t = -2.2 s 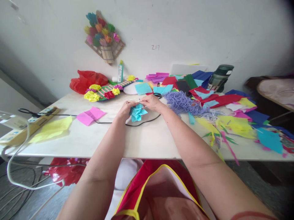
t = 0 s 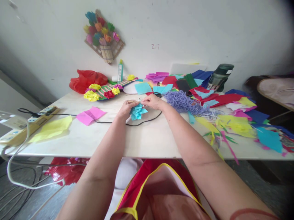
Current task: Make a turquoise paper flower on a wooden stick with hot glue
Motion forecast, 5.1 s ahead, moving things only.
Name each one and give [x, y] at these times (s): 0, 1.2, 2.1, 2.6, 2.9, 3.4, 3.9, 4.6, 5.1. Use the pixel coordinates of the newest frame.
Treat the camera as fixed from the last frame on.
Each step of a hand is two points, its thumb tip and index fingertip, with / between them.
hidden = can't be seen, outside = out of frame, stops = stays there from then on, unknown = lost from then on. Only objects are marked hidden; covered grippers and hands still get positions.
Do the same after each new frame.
turquoise paper flower: [138, 112] [139, 111] [140, 110] [140, 110] [140, 110] [139, 108] [139, 105] stops
thin wooden stick: [136, 101] [139, 102] [139, 102] [139, 102] [140, 102] [140, 101] [142, 99] hidden hidden
left hand: [141, 104]/[137, 106] [140, 103]/[137, 106] [139, 103]/[137, 105] [140, 103]/[137, 106] [140, 104]/[138, 106] [137, 100]/[136, 102] [138, 104]/[138, 100] [140, 103]/[138, 100] [137, 102]/[136, 97]
right hand: [141, 103]/[142, 108] [142, 104]/[140, 104] [142, 103]/[140, 103] [142, 104]/[139, 103] [142, 104]/[139, 105] [143, 102]/[140, 102] [145, 99]/[141, 100] stops

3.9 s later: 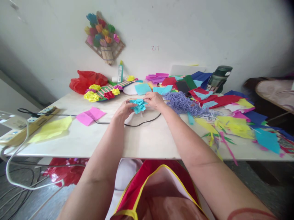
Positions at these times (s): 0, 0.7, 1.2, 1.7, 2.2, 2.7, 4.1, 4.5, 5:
left hand: [137, 105]/[138, 101] [139, 104]/[138, 101] [137, 103]/[135, 97] [135, 99]/[136, 98] [133, 99]/[135, 101] [136, 101]/[137, 102] [138, 104]/[138, 101] [140, 105]/[140, 99] unknown

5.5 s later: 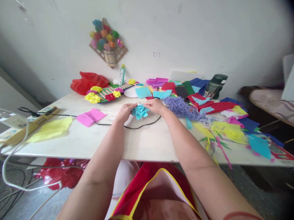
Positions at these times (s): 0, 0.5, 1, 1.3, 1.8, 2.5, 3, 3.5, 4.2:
turquoise paper flower: [140, 111] [135, 106] [134, 103] [133, 103] [138, 107] stops
thin wooden stick: [143, 105] [140, 98] [140, 94] [139, 94] [141, 100] [142, 103] stops
white hot glue gun: [143, 114] [143, 114] [143, 111] [148, 107] [156, 97] [153, 100] stops
left hand: [139, 104]/[137, 109] [132, 97]/[131, 103] [129, 97]/[130, 101] [128, 98]/[130, 102] [134, 101]/[134, 106] [136, 102]/[134, 108] [136, 102]/[135, 109] [136, 101]/[136, 107] [135, 101]/[135, 106]
right hand: [144, 106]/[142, 106] [147, 105]/[148, 106] [146, 114]/[145, 108] [152, 109]/[152, 107] [157, 105]/[153, 103] [155, 107]/[151, 105] [154, 108]/[151, 106] [151, 108]/[150, 103] [151, 107]/[150, 103]

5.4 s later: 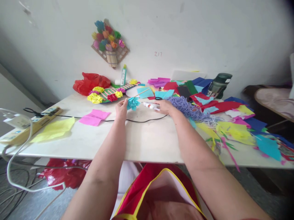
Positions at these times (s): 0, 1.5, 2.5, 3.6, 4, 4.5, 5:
turquoise paper flower: [133, 103] [143, 111] [141, 110] stops
thin wooden stick: [138, 94] [145, 105] [142, 103] [146, 102] stops
left hand: [129, 97]/[128, 102] [141, 105]/[140, 107] [139, 110]/[138, 103] stops
right hand: [154, 111]/[151, 105] [147, 106]/[143, 105] [146, 105]/[145, 104] [153, 104]/[153, 105] stops

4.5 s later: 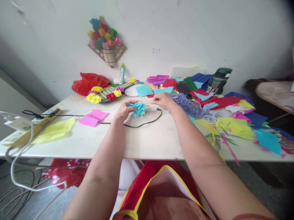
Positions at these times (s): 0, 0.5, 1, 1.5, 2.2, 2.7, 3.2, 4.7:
thin wooden stick: [145, 101] [144, 101] [143, 101] [143, 101] [147, 100] [144, 98] [146, 93] [137, 99]
left hand: [137, 108]/[136, 103] [138, 108]/[137, 103] [138, 109]/[137, 104] [138, 109]/[138, 103] [137, 106]/[136, 99] [139, 106]/[138, 99] [141, 106]/[142, 100] [140, 105]/[138, 108]
right hand: [152, 102]/[152, 103] [151, 103]/[152, 103] [149, 103]/[148, 104] [149, 103]/[148, 104] [151, 102]/[153, 104] [146, 101]/[150, 105] [147, 100]/[149, 103] [142, 104]/[148, 106]

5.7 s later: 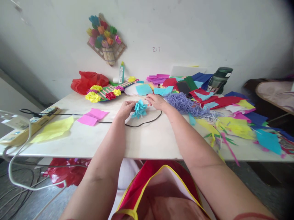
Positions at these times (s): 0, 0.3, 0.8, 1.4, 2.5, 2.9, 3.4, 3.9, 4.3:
thin wooden stick: [138, 96] [138, 100] [139, 102] [139, 103] [137, 102] stops
right hand: [146, 99]/[146, 103] [144, 102]/[141, 102] [144, 104]/[141, 104] [142, 105]/[137, 104] [141, 104]/[140, 106] stops

